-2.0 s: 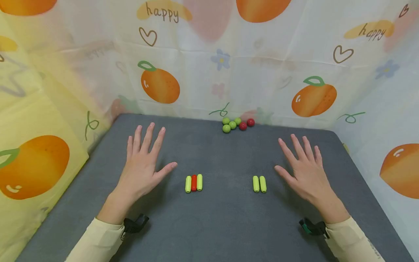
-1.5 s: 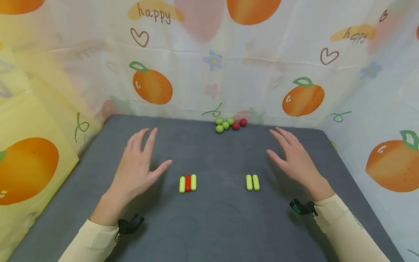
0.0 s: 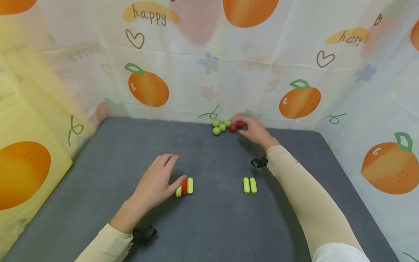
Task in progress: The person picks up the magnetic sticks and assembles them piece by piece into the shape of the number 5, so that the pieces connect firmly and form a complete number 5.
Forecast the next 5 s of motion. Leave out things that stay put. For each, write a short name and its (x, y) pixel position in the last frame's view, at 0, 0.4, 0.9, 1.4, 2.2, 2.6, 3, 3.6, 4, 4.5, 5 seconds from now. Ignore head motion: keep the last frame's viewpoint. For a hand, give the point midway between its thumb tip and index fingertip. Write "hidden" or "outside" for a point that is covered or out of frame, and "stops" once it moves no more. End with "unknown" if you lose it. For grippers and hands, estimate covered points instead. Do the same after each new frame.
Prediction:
red magnetic ball: (233, 128) (232, 128) (232, 130) (230, 134) (234, 147) stops
lime green magnetic stick: (191, 186) (191, 186) (191, 186) (191, 186) (192, 184) (191, 187) (194, 184) (197, 183) (196, 170) (205, 150) (212, 145)
left hand: (179, 168) (178, 166) (178, 164) (179, 167) (187, 187) (189, 189) (191, 187) (192, 186) (194, 173) (202, 152) (210, 146)
right hand: (232, 126) (229, 127) (228, 130) (226, 135) (229, 146) stops

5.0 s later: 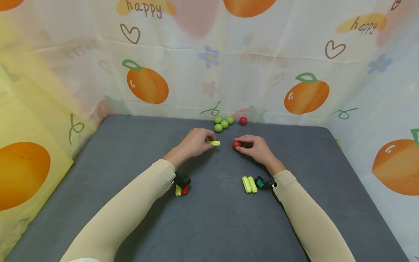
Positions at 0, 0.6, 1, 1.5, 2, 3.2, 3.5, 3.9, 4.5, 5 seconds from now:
lime green magnetic stick: (213, 143) (223, 144) stops
green magnetic ball: (218, 128) (218, 128) (218, 128) (218, 128) (218, 128) (218, 128) (219, 128) (221, 132) (216, 133) (212, 140)
left hand: (211, 144) (219, 144) (222, 144) (223, 144) (224, 144) (211, 127) (214, 127) (217, 130) (214, 132) (210, 139)

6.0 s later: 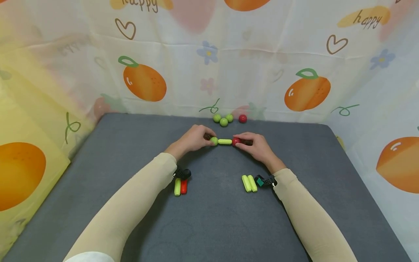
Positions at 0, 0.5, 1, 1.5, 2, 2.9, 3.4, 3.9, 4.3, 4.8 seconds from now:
lime green magnetic stick: (253, 183) (253, 183) (253, 183) (253, 183) (253, 183) (253, 179) (244, 166) (233, 159) (228, 155) (221, 154)
right hand: (230, 140) (230, 140) (246, 138) (250, 173) (247, 181) (247, 179) (239, 166) (228, 160) (223, 156) (216, 154)

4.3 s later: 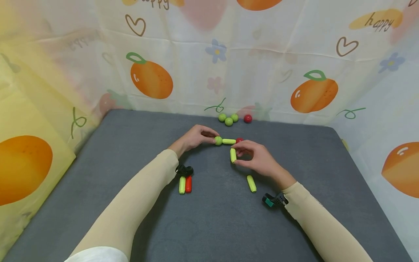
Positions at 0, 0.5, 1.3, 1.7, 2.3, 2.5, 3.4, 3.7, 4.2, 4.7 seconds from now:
lime green magnetic stick: (233, 155) (226, 153) (220, 152) stops
lime green magnetic stick: (251, 183) (251, 183) (251, 183) (251, 183) (251, 183) (251, 183) (251, 183) (251, 183) (255, 179) (259, 176)
right hand: (229, 156) (222, 154) (215, 151) (214, 150) (214, 150) (214, 149) (213, 150) (214, 149) (229, 137) (230, 140)

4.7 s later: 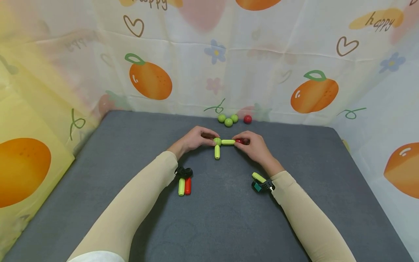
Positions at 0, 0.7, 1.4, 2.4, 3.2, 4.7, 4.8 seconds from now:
right hand: (229, 141) (230, 142) (230, 142) (230, 141) (234, 120) (222, 127) (222, 127)

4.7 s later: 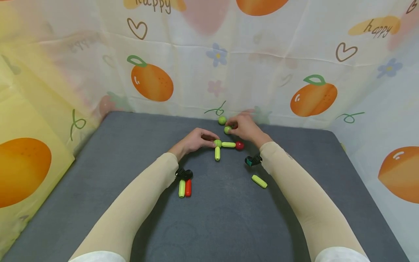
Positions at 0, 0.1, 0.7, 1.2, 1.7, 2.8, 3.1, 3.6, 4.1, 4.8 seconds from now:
green magnetic ball: (228, 130) (228, 130) (231, 129) (235, 131) (235, 137) (226, 156) (222, 160) (219, 165) stops
right hand: (223, 129) (222, 129) (226, 129) (230, 130) (230, 138) (222, 156) (218, 159) (214, 165) stops

